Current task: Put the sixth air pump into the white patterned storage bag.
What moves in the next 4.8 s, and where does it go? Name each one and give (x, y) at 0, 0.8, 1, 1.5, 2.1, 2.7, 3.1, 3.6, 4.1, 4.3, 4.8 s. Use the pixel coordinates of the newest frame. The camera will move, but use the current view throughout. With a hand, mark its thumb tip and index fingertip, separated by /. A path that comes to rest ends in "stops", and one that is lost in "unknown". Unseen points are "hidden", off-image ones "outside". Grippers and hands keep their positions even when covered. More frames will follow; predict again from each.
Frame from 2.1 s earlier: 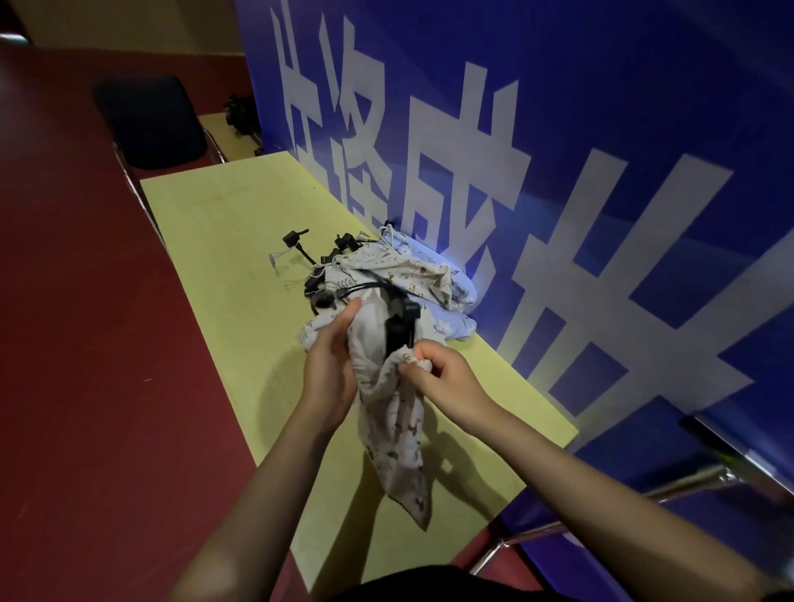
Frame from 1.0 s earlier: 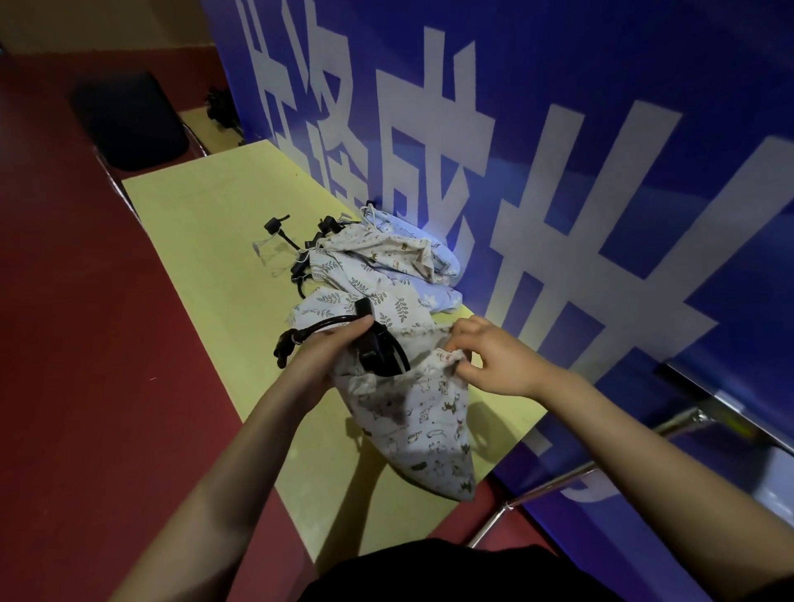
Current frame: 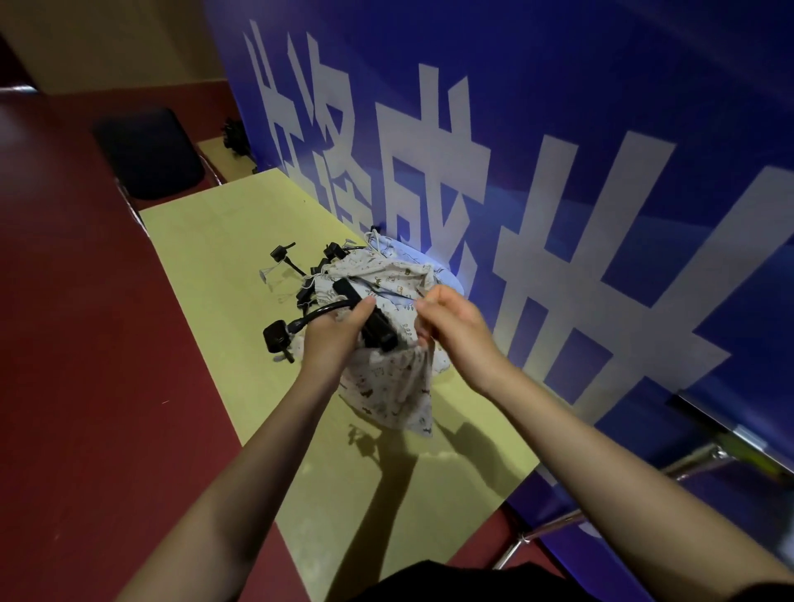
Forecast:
white patterned drawstring bag: (391, 379) (386, 379) (386, 375) (381, 371) (380, 327) (383, 321) (388, 344) (409, 348) (400, 351) (401, 357) (479, 448)
black hand air pump: (370, 320) (371, 300) (383, 292) (382, 285) (390, 289) (411, 286) (380, 303) (371, 324) (375, 315) (397, 317) (426, 395)
left hand: (372, 295)/(360, 327) (363, 307)/(359, 305) (340, 305)/(352, 310) (322, 272)/(327, 295) (328, 248)/(346, 254) (355, 232)/(374, 231) (360, 249)/(363, 237) (393, 294)/(402, 304) (381, 278)/(375, 289) (414, 280)/(408, 290) (491, 331)/(487, 339)
right hand: (410, 303)/(425, 318) (392, 302)/(414, 304) (416, 295)/(427, 295) (405, 276)/(426, 288) (400, 285)/(423, 290) (401, 227)/(444, 250) (395, 260)/(390, 265) (394, 276)/(393, 280) (401, 293)/(407, 302) (415, 291)/(419, 302) (489, 331)/(486, 346)

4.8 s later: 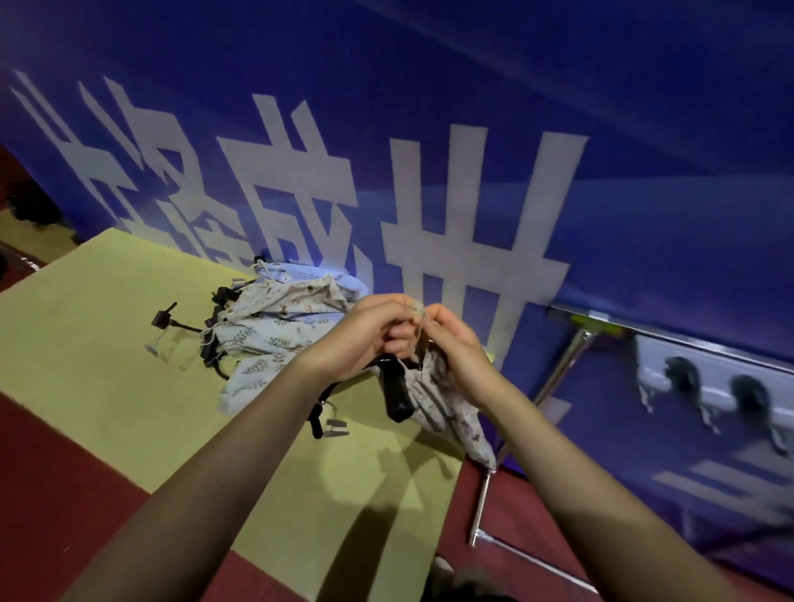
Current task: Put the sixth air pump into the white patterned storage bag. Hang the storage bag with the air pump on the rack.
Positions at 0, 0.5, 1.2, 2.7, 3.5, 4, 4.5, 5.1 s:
white patterned drawstring bag: (447, 407) (514, 499) (604, 475) (608, 448) stops
black hand air pump: (393, 386) (492, 426) (593, 431) (613, 424) stops
blue floral bag with pump: (316, 276) (316, 276) (316, 276) (316, 276) (297, 279) (301, 296) (305, 322) (302, 332)
white cartoon-print bag with pump: (292, 298) (292, 298) (292, 298) (292, 298) (292, 298) (286, 319) (284, 339) (287, 364)
left hand: (416, 315)/(416, 323) (556, 399)/(555, 409) (637, 397)/(638, 404) (307, 335)/(318, 334) (268, 334)/(275, 330) (267, 304)/(278, 310) (270, 315)/(273, 314) (265, 322)/(278, 327)
right hand: (415, 315)/(416, 328) (574, 417)/(565, 429) (660, 415)/(660, 424) (381, 350)/(371, 356) (300, 309)/(318, 285) (286, 309)/(314, 306) (290, 315)/(301, 320) (289, 325)/(292, 322)

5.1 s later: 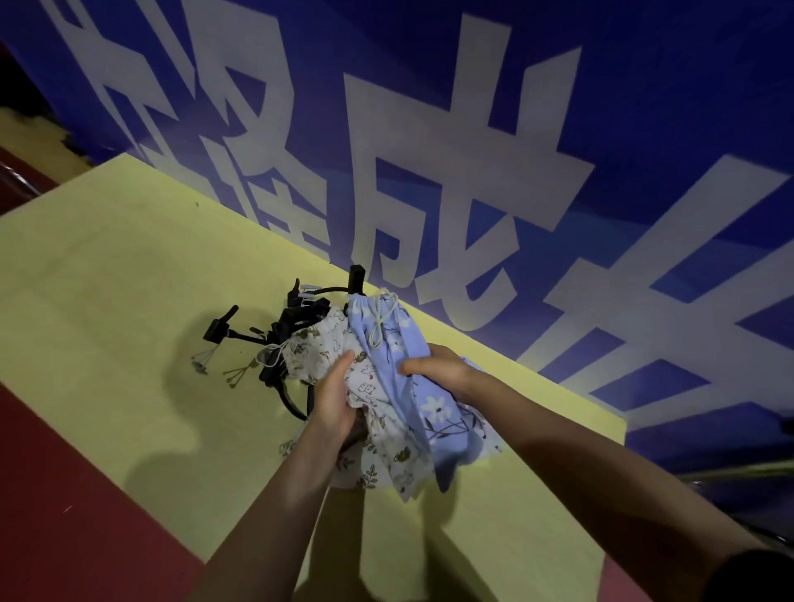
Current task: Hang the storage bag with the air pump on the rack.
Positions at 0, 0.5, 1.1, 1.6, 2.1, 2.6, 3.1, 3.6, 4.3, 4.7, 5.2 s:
blue floral bag with pump: (412, 379) (416, 393) (457, 344) (549, 435) (637, 557) outside outside outside outside outside outside
white cartoon-print bag with pump: (370, 400) (369, 410) (381, 340) (401, 450) (485, 516) (509, 563) (475, 575) (422, 584) (432, 569) (425, 576) (424, 547)
left hand: (356, 352)/(366, 355) (363, 361)/(384, 354) (387, 268)/(392, 274) (465, 395)/(432, 389) (528, 461)/(565, 470) (559, 501)/(597, 507) (541, 570)/(518, 499) outside/(479, 563) (457, 552)/(472, 547) (456, 548)/(463, 557) (476, 543)/(496, 522)
right hand: (397, 368)/(398, 361) (379, 365)/(415, 356) (447, 343)/(450, 312) (536, 426)/(537, 397) (632, 561)/(602, 506) outside/(676, 499) (657, 525)/(594, 499) (597, 490)/(561, 493) (535, 515)/(512, 522) (531, 574)/(528, 576) (580, 564)/(569, 574)

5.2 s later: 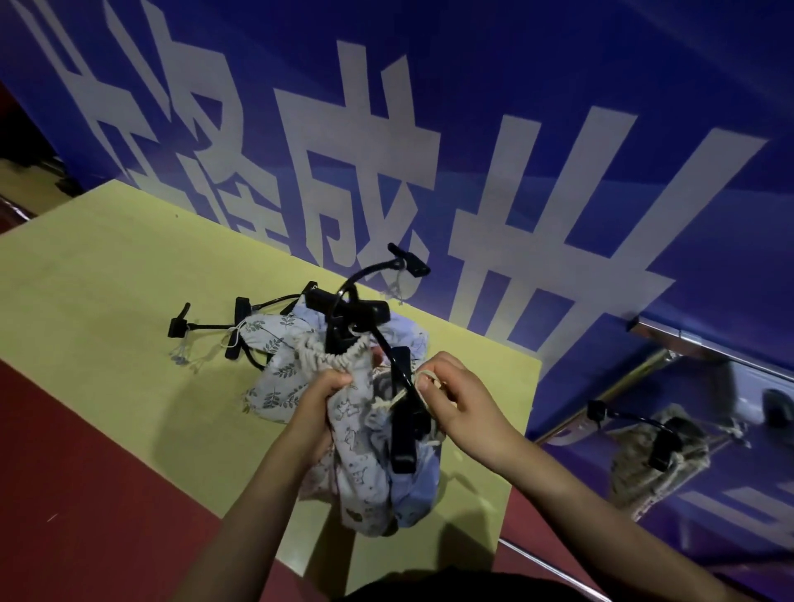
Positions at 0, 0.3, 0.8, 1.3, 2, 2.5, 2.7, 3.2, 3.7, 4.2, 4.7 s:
blue floral bag with pump: (416, 472) (411, 474) (415, 481) (438, 480) (474, 482) (479, 478) (479, 478) (552, 492) (766, 591) outside outside
white cartoon-print bag with pump: (351, 441) (340, 451) (336, 478) (366, 471) (389, 460) (404, 457) (405, 459) (465, 452) (650, 546) (779, 584) (769, 562)
left hand: (356, 379)/(377, 374) (335, 402)/(358, 379) (358, 429)/(379, 419) (376, 414)/(406, 410) (392, 384)/(421, 391) (407, 382)/(435, 385) (409, 384)/(437, 390) (496, 399)/(516, 405) (707, 485)/(722, 503) (763, 501)/outside (747, 488)/outside
right hand: (417, 373)/(417, 389) (415, 365)/(424, 389) (406, 373)/(421, 389) (434, 381)/(441, 372) (506, 355)/(497, 371) (487, 362)/(489, 373) (485, 377)/(480, 381) (578, 391)/(561, 383) outside outside outside

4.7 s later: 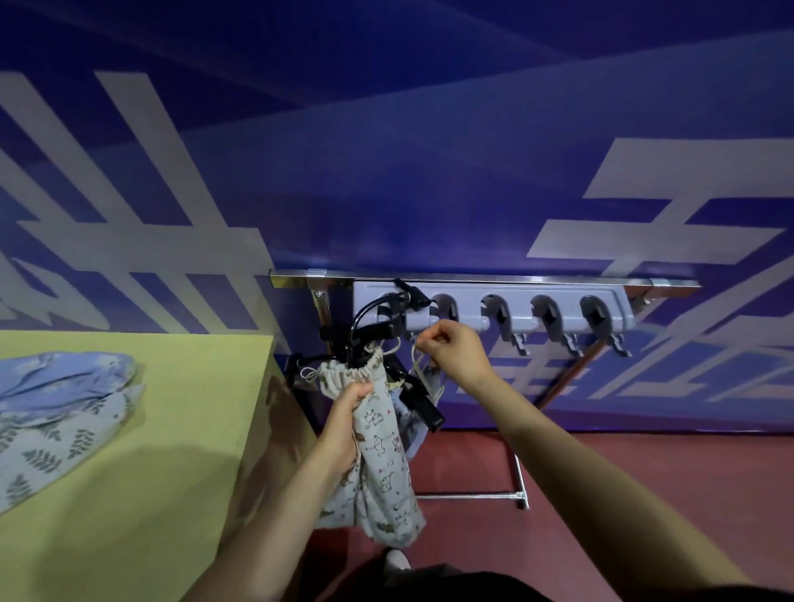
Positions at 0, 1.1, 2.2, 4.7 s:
blue floral bag with pump: (413, 420) (415, 403) (427, 419) (427, 419)
white cartoon-print bag with pump: (378, 449) (365, 450) (383, 456) (422, 452)
left hand: (373, 390)/(387, 397) (363, 388)/(394, 388) (365, 360)/(416, 385) (410, 373)/(432, 387)
right hand: (420, 340)/(422, 345) (427, 345)/(426, 343) (426, 366)/(420, 388) (440, 381)/(442, 390)

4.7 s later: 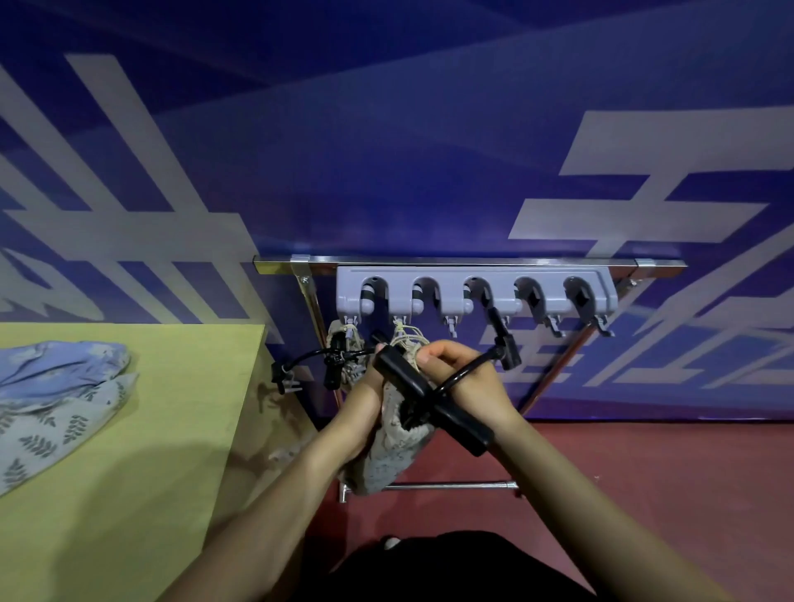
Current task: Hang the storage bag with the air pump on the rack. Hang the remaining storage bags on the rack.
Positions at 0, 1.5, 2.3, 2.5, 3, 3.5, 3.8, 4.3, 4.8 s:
white cartoon-print bag with pump: (397, 428) (409, 413) (453, 428) (450, 420) (440, 391) (435, 389) stops
left hand: (389, 354)/(409, 366) (424, 344)/(441, 354) (465, 363)/(456, 377) (453, 362)/(450, 377) (451, 331)/(451, 332) (442, 334)/(439, 338) (430, 351)/(427, 340) (330, 391)/(345, 386) (17, 444)/(29, 432)
right hand: (415, 359)/(416, 367) (442, 358)/(447, 366) (462, 365)/(466, 362) (458, 367)/(462, 379) (469, 330)/(465, 332) (467, 348)/(458, 351) (476, 367)/(475, 373) (429, 405)/(411, 420) (145, 408)/(125, 419)

